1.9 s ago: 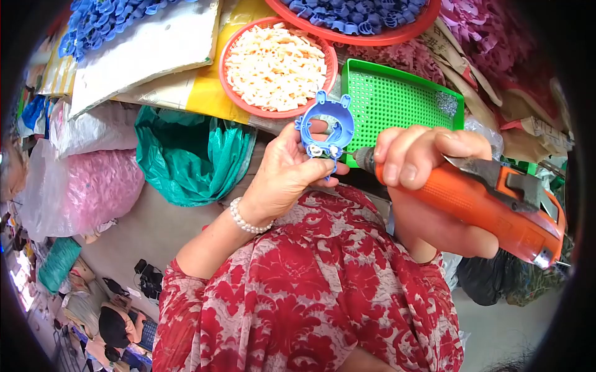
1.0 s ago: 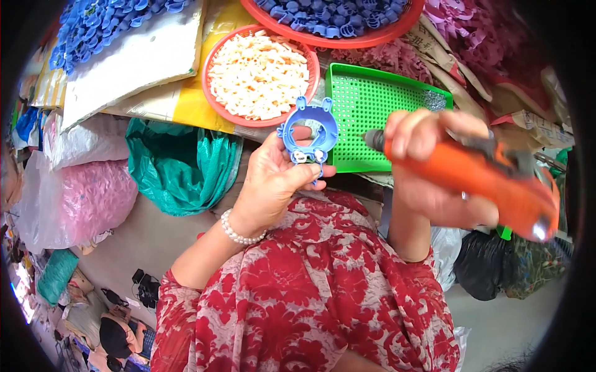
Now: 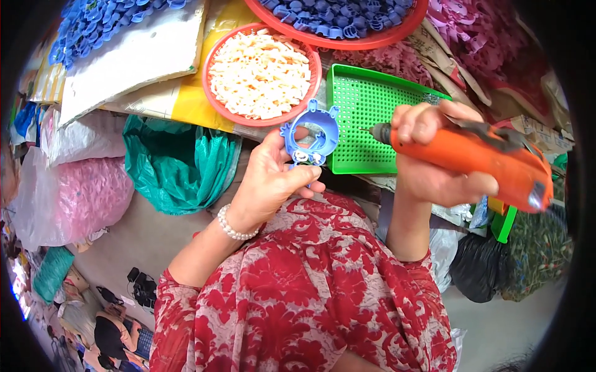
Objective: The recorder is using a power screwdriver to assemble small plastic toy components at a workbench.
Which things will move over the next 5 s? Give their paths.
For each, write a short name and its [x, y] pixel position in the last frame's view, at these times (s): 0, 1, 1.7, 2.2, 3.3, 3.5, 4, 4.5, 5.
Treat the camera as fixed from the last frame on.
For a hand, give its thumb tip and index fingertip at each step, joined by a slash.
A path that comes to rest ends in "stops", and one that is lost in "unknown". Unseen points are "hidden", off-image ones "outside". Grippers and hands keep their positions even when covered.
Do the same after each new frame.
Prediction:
orange power screwdriver: [470, 160] [423, 195] [456, 209] [455, 183] [467, 171] [476, 148] [452, 120] [447, 116] [480, 185]
blue plastic toy shell with ears: [312, 136] [314, 133] [188, 147] hidden hidden hidden hidden hidden hidden
blue plastic toy shell with ears: hidden hidden hidden hidden outside [155, 20] [289, 174] [305, 154] [307, 146]
left hand: [315, 168]/[307, 134] [323, 163]/[315, 143] [203, 162]/[181, 143] [127, 80]/[124, 76] outside [134, 28]/[159, 21] [268, 191]/[287, 151] [304, 190]/[305, 156] [307, 185]/[304, 150]
right hand: [496, 208]/[453, 102] [446, 254]/[385, 140] [484, 274]/[461, 160] [475, 223]/[421, 127] [471, 193]/[420, 116] [480, 172]/[425, 97] [460, 141]/[402, 76] [459, 131]/[399, 72] [504, 234]/[469, 125]

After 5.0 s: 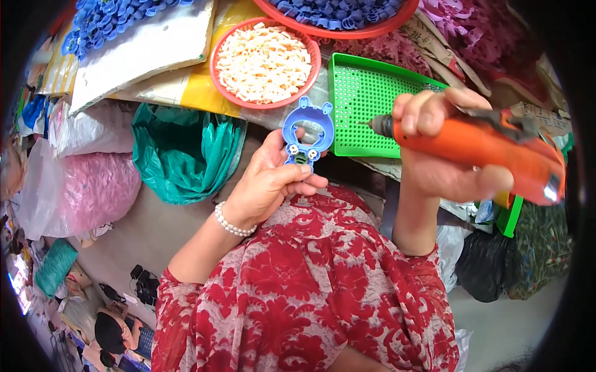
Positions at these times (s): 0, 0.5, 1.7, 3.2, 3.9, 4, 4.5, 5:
orange power screwdriver: [478, 152] [441, 184] [443, 114] [416, 179] [442, 184] [440, 174] [423, 171] [413, 197]
left hand: [309, 168]/[306, 136] [314, 165]/[306, 137] [310, 171]/[308, 141] [324, 164]/[321, 144] [320, 159]/[316, 139] [318, 161]/[314, 140] [317, 163]/[314, 143] [319, 165]/[314, 145]
right hand: [509, 204]/[459, 92] [468, 241]/[403, 122] [462, 135]/[405, 72] [450, 237]/[370, 126] [472, 242]/[417, 126] [469, 231]/[412, 118] [448, 220]/[380, 121] [425, 240]/[364, 136]

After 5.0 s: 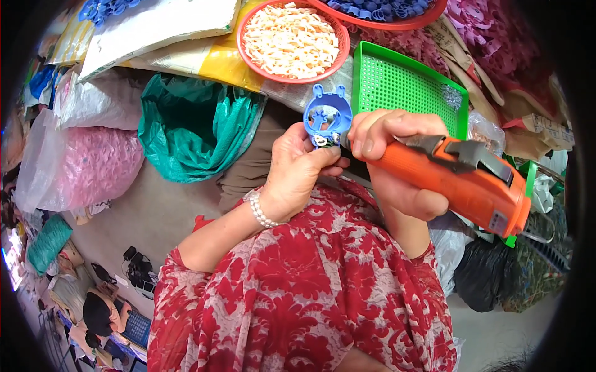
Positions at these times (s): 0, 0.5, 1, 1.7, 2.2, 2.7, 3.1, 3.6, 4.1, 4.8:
orange power screwdriver: [442, 179] [482, 167] [474, 153] [472, 137] [474, 138] [481, 135] [478, 114] [465, 117] [466, 119] [466, 172]
blue plastic toy shell with ears: [328, 116] [282, 122] [191, 119] hidden hidden hidden hidden hidden hidden hidden
blue plastic toy shell with ears: hidden hidden hidden hidden outside outside [274, 88] [311, 119] [323, 119] [331, 118]
left hand: [337, 149]/[333, 129] [292, 149]/[277, 117] [205, 135]/[189, 124] outside unknown
right hand: [451, 225]/[396, 114] [511, 224]/[480, 107] [493, 188]/[450, 99] [478, 164]/[437, 98] [477, 158]/[441, 99] [486, 150]/[445, 90] [485, 130]/[430, 67] [474, 139]/[422, 72] [476, 141]/[424, 73] [486, 235]/[440, 110]

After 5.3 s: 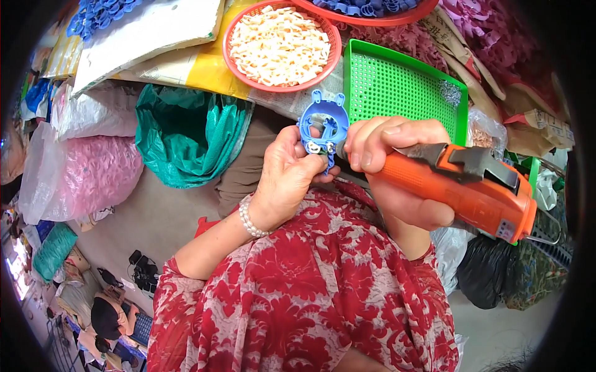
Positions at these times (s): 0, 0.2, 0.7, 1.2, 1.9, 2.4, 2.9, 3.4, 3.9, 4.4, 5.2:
orange power screwdriver: [445, 184] [448, 178] [480, 160] [460, 130] [454, 124] [470, 191] [434, 189] [421, 184] [447, 190] [440, 190] [479, 192]
blue plastic toy shell with ears: [323, 126] [323, 125] [322, 126] [322, 128] [323, 127] [326, 125] [325, 124] [323, 122] [322, 125] [324, 130] [177, 128]
left hand: [324, 155]/[321, 134] [323, 155]/[321, 134] [322, 157]/[322, 135] [321, 158]/[318, 133] [322, 156]/[320, 134] [327, 153]/[320, 134] [330, 154]/[322, 136] [327, 155]/[321, 139] [327, 155]/[322, 136] [328, 158]/[322, 140] [194, 145]/[179, 130]
right hand: [460, 234]/[401, 126] [467, 236]/[409, 124] [501, 214]/[460, 99] [482, 163]/[421, 77] [472, 151]/[415, 73] [504, 262]/[480, 123] [461, 252]/[395, 116] [450, 240]/[372, 125] [466, 250]/[418, 128] [455, 244]/[401, 131] [492, 243]/[461, 132]

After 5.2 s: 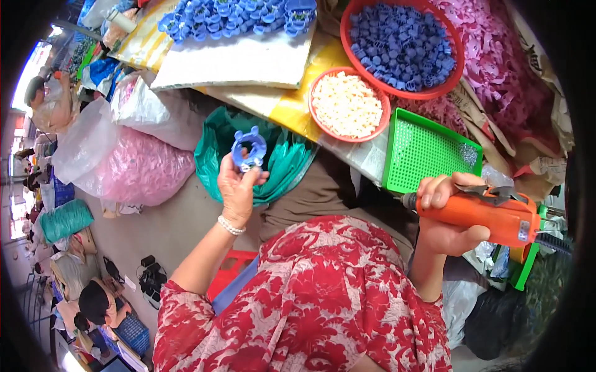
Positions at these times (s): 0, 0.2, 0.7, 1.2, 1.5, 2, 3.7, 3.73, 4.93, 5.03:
orange power screwdriver: [477, 213] [477, 208] [477, 197] [481, 188] [484, 184] [487, 165] [473, 201] [470, 200] [482, 185] [477, 171]
blue plastic toy shell with ears: [249, 150] [258, 166] hidden hidden hidden hidden hidden hidden hidden hidden
blue plastic toy shell with ears: [300, 10] [300, 10] [300, 10] [302, 9] [311, 14] [328, 67] [371, 168] stops
left hand: [260, 169]/[249, 153] [250, 173]/[232, 154] [295, 17]/[280, 14] [303, 23]/[283, 12] [308, 33]/[293, 21] [335, 100]/[332, 78] [370, 194]/[369, 170] [370, 195]/[369, 170] [368, 199]/[365, 174] [366, 199]/[364, 174]
right hand: [489, 250]/[464, 174] [486, 235]/[457, 171] [479, 214]/[453, 164] [482, 204]/[456, 158] [485, 197]/[459, 153] [492, 176]/[457, 133] [493, 244]/[459, 157] [487, 245]/[454, 158] [495, 219]/[463, 144] [490, 196]/[455, 136]

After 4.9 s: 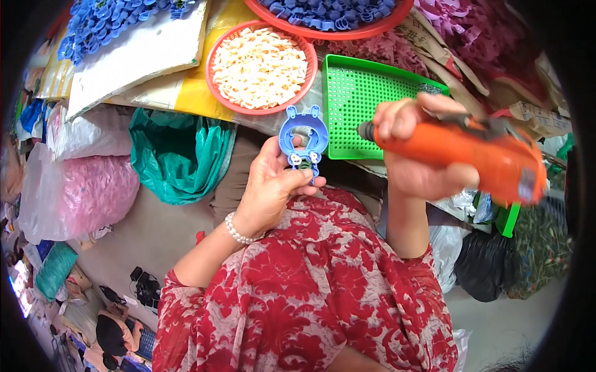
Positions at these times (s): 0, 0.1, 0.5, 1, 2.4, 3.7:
orange power screwdriver: [458, 152] [449, 129] [435, 126] [433, 125] [388, 178] [434, 180]
blue plastic toy shell with ears: [304, 139] [303, 139] [304, 138] [305, 137] [305, 130] [267, 150]
left hand: [309, 172]/[302, 141] [307, 173]/[300, 141] [307, 170]/[301, 141] [308, 167]/[303, 142] [313, 155]/[306, 142] [264, 174]/[258, 150]
right hand: [478, 196]/[425, 94] [470, 163]/[411, 82] [446, 153]/[393, 81] [448, 150]/[394, 79] [420, 229]/[342, 128] [465, 236]/[403, 121]

